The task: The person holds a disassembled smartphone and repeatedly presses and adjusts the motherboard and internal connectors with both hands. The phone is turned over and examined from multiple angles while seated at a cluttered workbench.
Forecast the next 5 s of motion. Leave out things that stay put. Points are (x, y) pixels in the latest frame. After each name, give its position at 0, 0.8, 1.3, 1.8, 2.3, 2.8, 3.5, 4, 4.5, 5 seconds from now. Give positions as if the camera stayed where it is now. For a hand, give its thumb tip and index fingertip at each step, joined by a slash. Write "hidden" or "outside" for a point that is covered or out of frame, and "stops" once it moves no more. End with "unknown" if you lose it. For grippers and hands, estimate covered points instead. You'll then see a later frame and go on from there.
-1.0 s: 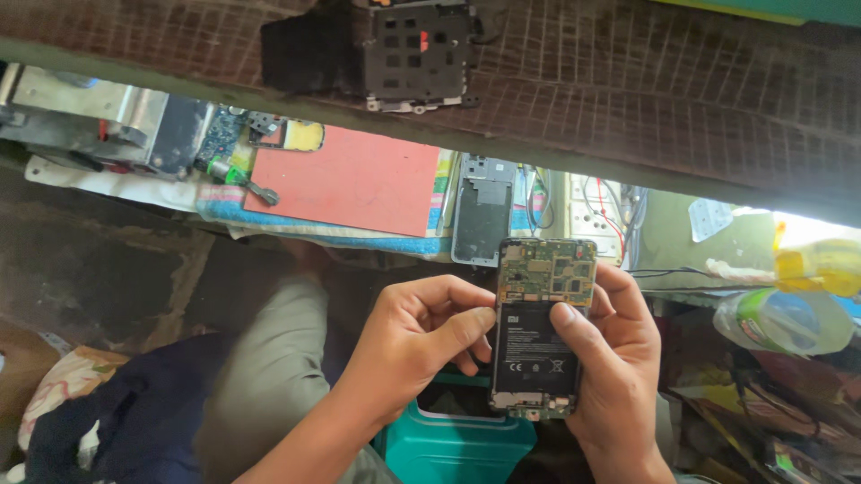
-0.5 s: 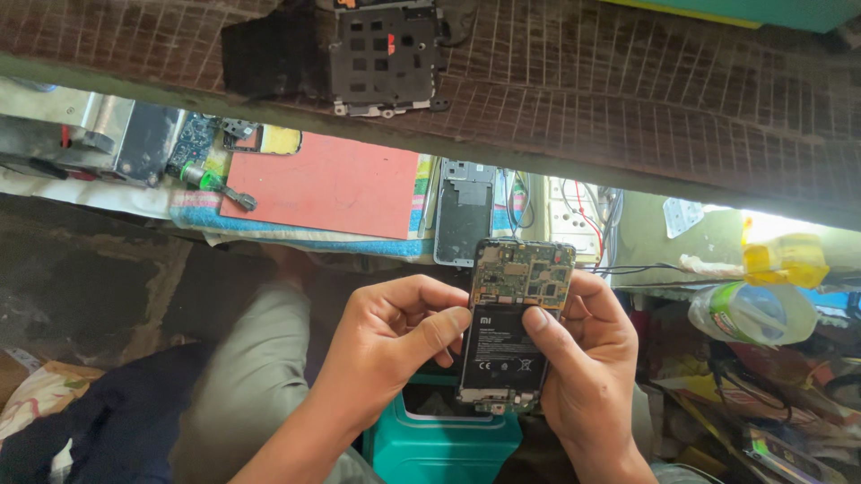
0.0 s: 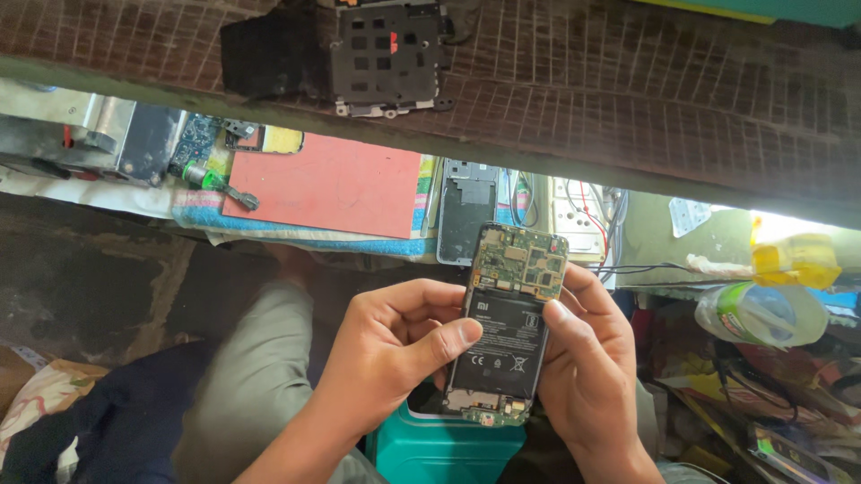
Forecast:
opened smartphone with exposed battery and motherboard: (506, 324) (498, 321) (504, 318) (505, 311) (499, 301) (488, 301) (483, 315) (460, 315) (432, 293) (364, 168)
left hand: (471, 328)/(479, 306) (462, 323)/(471, 301) (462, 329)/(469, 304) (461, 329)/(467, 297) (455, 314)/(464, 287) (450, 306)/(458, 284) (446, 320)/(454, 299) (451, 295)/(449, 253) (423, 260)/(427, 238) (361, 147)/(350, 122)
right hand: (560, 306)/(544, 267) (560, 309)/(535, 259) (563, 313)/(547, 264) (558, 314)/(541, 274) (546, 306)/(533, 269) (538, 290)/(524, 260) (551, 294)/(524, 277) (522, 296)/(513, 281) (500, 285)/(495, 289) (465, 297)/(465, 296)

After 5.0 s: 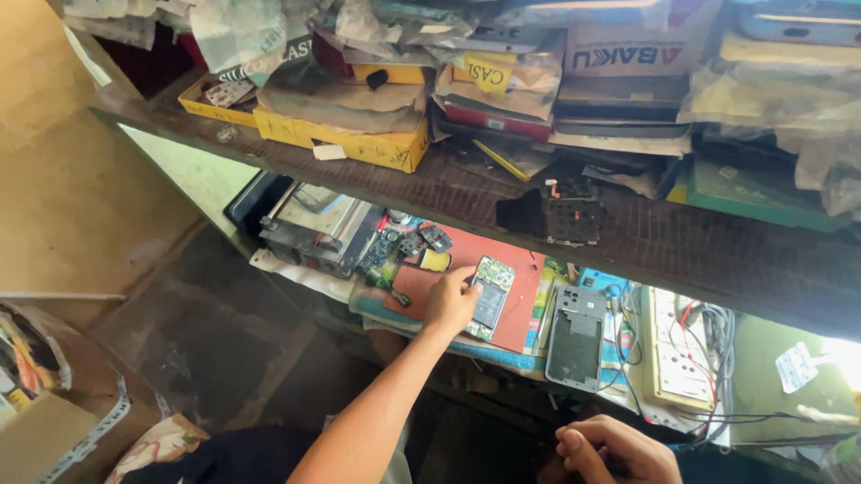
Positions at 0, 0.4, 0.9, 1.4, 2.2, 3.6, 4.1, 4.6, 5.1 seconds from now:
opened smartphone with exposed battery and motherboard: (487, 298) (482, 302) (486, 305) (516, 335) (577, 427) (503, 300) stops
blue-green keypad phone circuit board: (378, 251) (378, 251) (378, 251) (378, 251) hidden (515, 401) (539, 431) (549, 454) (555, 462)
left hand: (485, 282)/(479, 263) (479, 292)/(467, 270) (484, 297)/(469, 273) (499, 331)/(506, 304) (384, 240)/(383, 235) (511, 408)/(524, 341) (520, 416)/(551, 354) (531, 421)/(573, 408) (538, 428)/(578, 419)
right hand: (568, 430)/(566, 431) (564, 444)/(560, 444) (556, 452)/(554, 442) (582, 427)/(587, 388) (571, 434)/(558, 392) (535, 341)/(532, 312) (575, 468)/(563, 420) (618, 473)/(589, 442) (613, 464)/(588, 444)

